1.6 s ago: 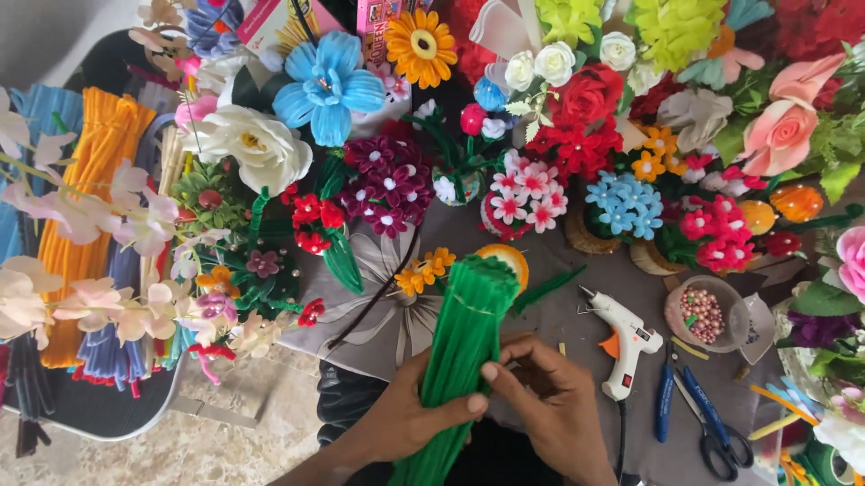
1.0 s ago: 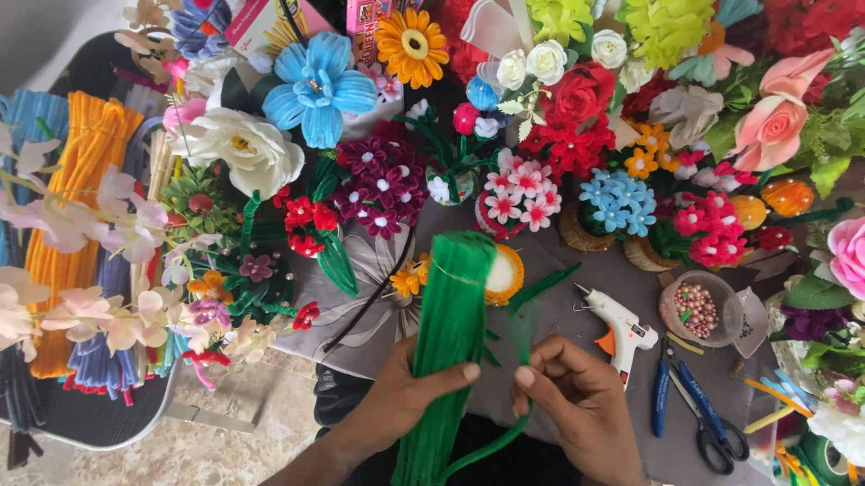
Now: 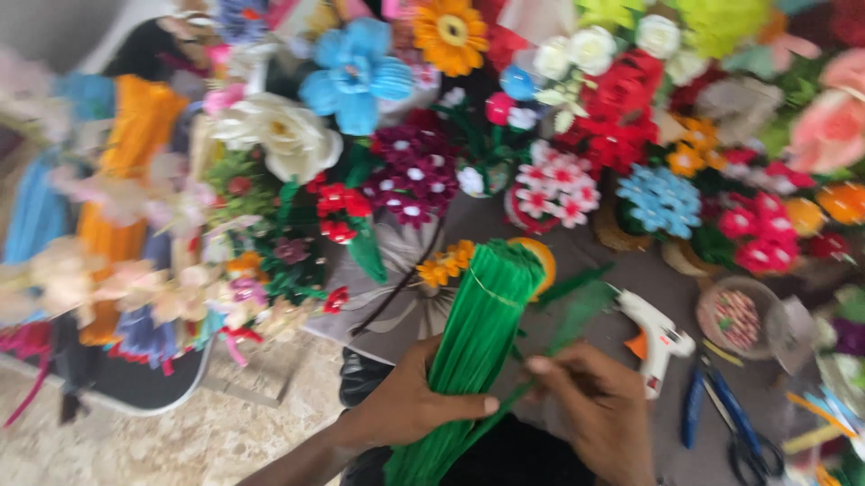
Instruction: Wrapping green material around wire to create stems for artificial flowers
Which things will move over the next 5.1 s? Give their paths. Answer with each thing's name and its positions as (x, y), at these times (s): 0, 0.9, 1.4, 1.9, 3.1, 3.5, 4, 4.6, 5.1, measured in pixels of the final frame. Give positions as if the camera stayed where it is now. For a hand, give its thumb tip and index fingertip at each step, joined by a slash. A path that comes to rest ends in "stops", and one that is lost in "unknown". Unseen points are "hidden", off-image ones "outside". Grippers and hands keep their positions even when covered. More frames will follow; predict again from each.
bundle of green pipe cleaners: (468, 358) outside (46, 136) (60, 186) hidden hidden hidden hidden hidden
long green pipe cleaner: (514, 394) (541, 384) (536, 397) (521, 397) (516, 331) (497, 312) (494, 316) (485, 329) (452, 420)
left hand: (493, 389)/(499, 349) (20, 274)/outside (86, 335)/(83, 325) (313, 478)/(327, 475) (469, 249)/(487, 251) (429, 251)/(446, 250) (415, 251)/(436, 252) (402, 257)/(422, 265) (546, 395)/(552, 392)
right hand: (533, 366)/(532, 374) (541, 353)/(528, 354) (535, 364)/(521, 362) (522, 355)/(506, 360) (642, 388)/(636, 387) (630, 381)/(621, 383) (636, 385)/(626, 382) (643, 397)/(632, 397) (582, 400)/(574, 396)

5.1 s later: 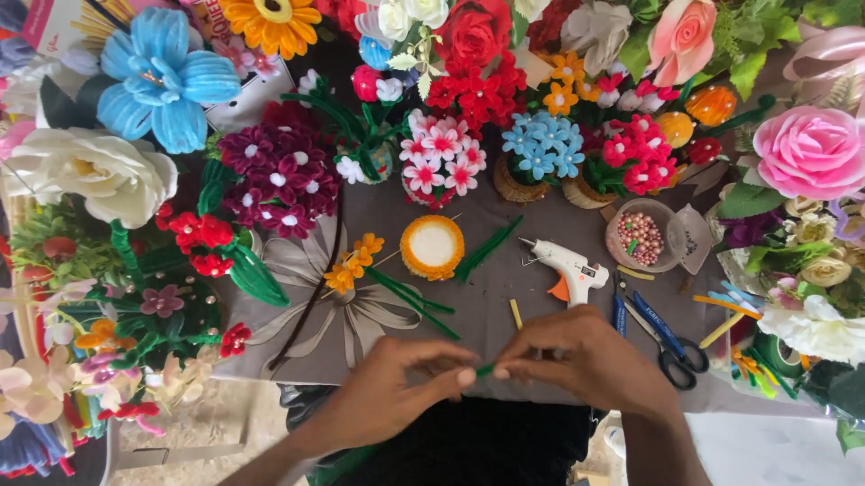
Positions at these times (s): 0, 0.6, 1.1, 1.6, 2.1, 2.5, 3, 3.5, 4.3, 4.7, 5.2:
long green pipe cleaner: (378, 435) (400, 422) (404, 424) (409, 422) (409, 423) (411, 404) (446, 358) (462, 351) (470, 352) stops
short green pipe cleaner piece: (493, 243) (493, 243) (492, 245) (495, 243) (493, 244) (521, 242) (485, 300) (497, 290) (510, 298) (510, 297) (517, 296)
left hand: (468, 378)/(479, 369) (459, 354)/(475, 371) (459, 355)/(475, 373) (463, 357)/(478, 376) (461, 358)/(477, 376) (454, 334)/(469, 351) (484, 284)/(499, 287) (499, 284)/(509, 286) (510, 294)/(524, 294) (511, 292)/(525, 297) (519, 295)/(535, 294)
right hand: (502, 373)/(496, 370) (560, 223)/(554, 227) (553, 213)/(558, 230) (559, 220)/(549, 219) (547, 215)/(556, 225) (596, 230)/(568, 216) (528, 277)/(515, 261) (531, 277)/(527, 257) (525, 284)/(515, 292) (526, 282)/(512, 289) (533, 280)/(522, 287)

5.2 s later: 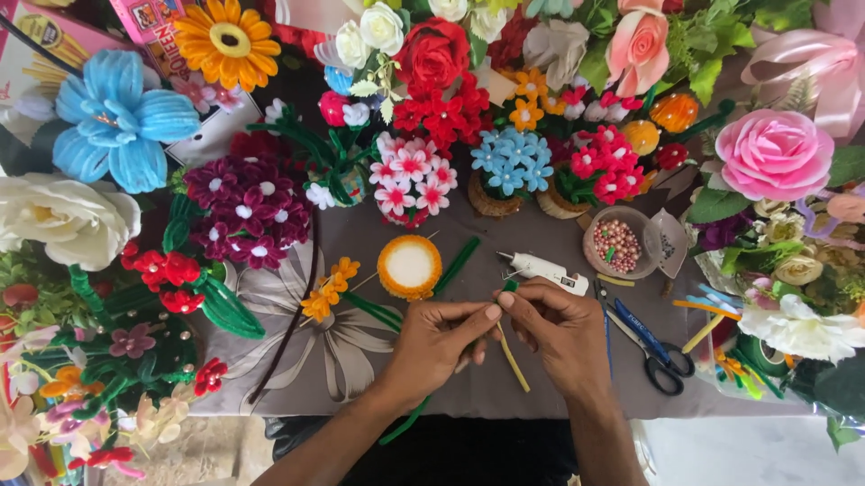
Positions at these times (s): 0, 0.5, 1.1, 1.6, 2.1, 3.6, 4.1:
long green pipe cleaner: (451, 370) (456, 368) (463, 352) (471, 351) (470, 351) (415, 361) (446, 354)
short green pipe cleaner piece: (492, 313) (511, 298) (522, 283) (528, 287) (525, 288) (471, 279) (454, 270)
left hand: (493, 312)/(511, 309) (487, 330)/(502, 328) (482, 320)/(496, 325) (489, 326)/(496, 334) (488, 326)/(491, 336) (426, 340)/(428, 346) (451, 341)/(455, 347)
right hand: (507, 296)/(497, 304) (529, 278)/(515, 278) (541, 262)/(531, 263) (547, 264)/(538, 263) (543, 265)/(533, 265) (483, 282)/(483, 264) (590, 341)/(644, 312)

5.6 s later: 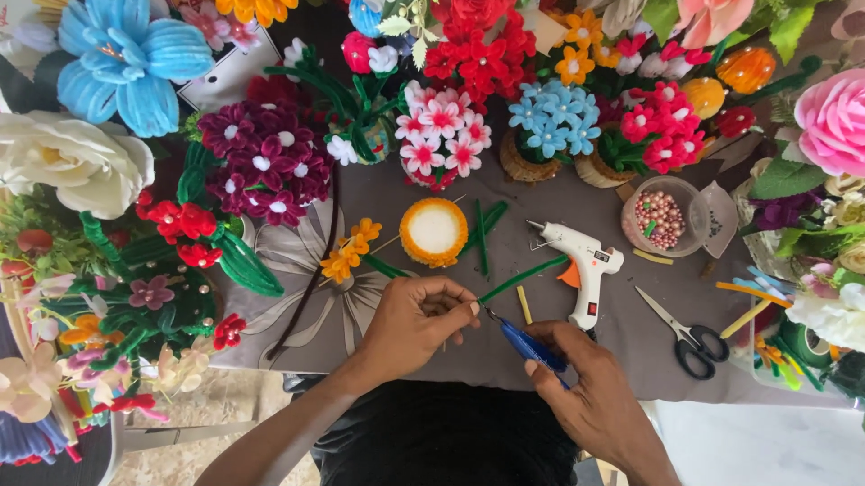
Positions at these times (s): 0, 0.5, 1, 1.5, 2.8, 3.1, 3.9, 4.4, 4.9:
long green pipe cleaner: (457, 309) (455, 312) (453, 316) hidden (414, 381) (498, 348) (713, 257) (697, 229) (697, 229)
short green pipe cleaner piece: hidden hidden hidden (510, 301) (510, 301) (510, 301) (510, 301) (493, 305) (489, 284)
blue-handled wire cutters: (528, 347) (528, 351) (520, 352) (517, 348) (650, 324) (662, 315) stops
left hand: (476, 306)/(477, 312) (479, 309)/(480, 316) (473, 313)/(474, 322) (468, 307)/(471, 315) (432, 296)/(447, 292) (484, 282)/(496, 282) (455, 416)/(439, 423) unknown
right hand: (533, 356)/(520, 338) (527, 358)/(527, 349) (515, 351)/(530, 369) (513, 351)/(509, 362) (610, 332)/(658, 309) (611, 356)/(634, 333) (698, 270)/(714, 274) (506, 301)/(498, 295) (512, 289)/(505, 283)

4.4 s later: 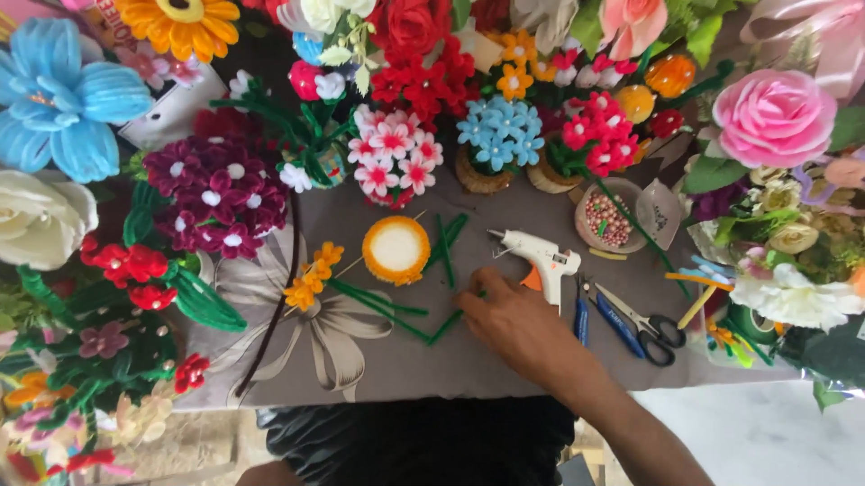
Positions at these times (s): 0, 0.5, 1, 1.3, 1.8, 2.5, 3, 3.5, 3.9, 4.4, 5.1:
short green pipe cleaner piece: (450, 321) (442, 302) (436, 279) (417, 256) (427, 203) (395, 187) (403, 205) (411, 211) (403, 212) (400, 213) (408, 235)
right hand: (471, 313)/(463, 307) (475, 301)/(468, 296) (472, 298)/(470, 297) (464, 292)/(457, 283) (548, 271)/(528, 281) (467, 254)/(460, 239) (476, 254)/(464, 244) (474, 257)/(467, 240) (481, 251)/(469, 244) (466, 258)/(459, 240) (475, 261)/(465, 255)

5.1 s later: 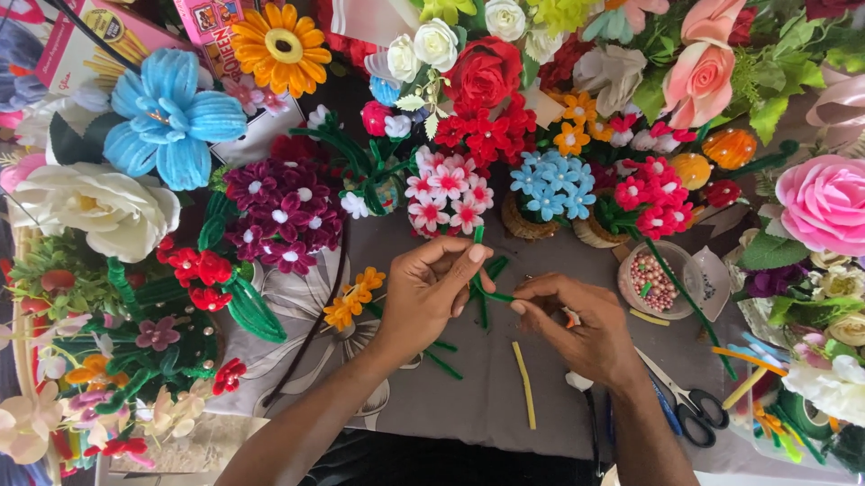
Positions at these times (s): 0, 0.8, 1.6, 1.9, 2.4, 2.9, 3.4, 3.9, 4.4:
short green pipe cleaner piece: (478, 281) (510, 295) (513, 297) (516, 296) (515, 297) (517, 297) (516, 298) (497, 301) (504, 297)
left hand: (480, 250)/(494, 252) (512, 293)/(524, 297) (511, 296)/(521, 291) (511, 302)/(520, 293) (507, 307)/(516, 296) (507, 309)/(515, 298) (508, 306)/(518, 298) (515, 296)/(524, 308) (515, 297)/(525, 305)
right hand: (520, 306)/(511, 300) (528, 300)/(524, 295) (531, 297)/(525, 292) (532, 297)/(529, 295) (531, 295)/(527, 292) (534, 301)/(529, 277) (533, 296)/(526, 292) stops

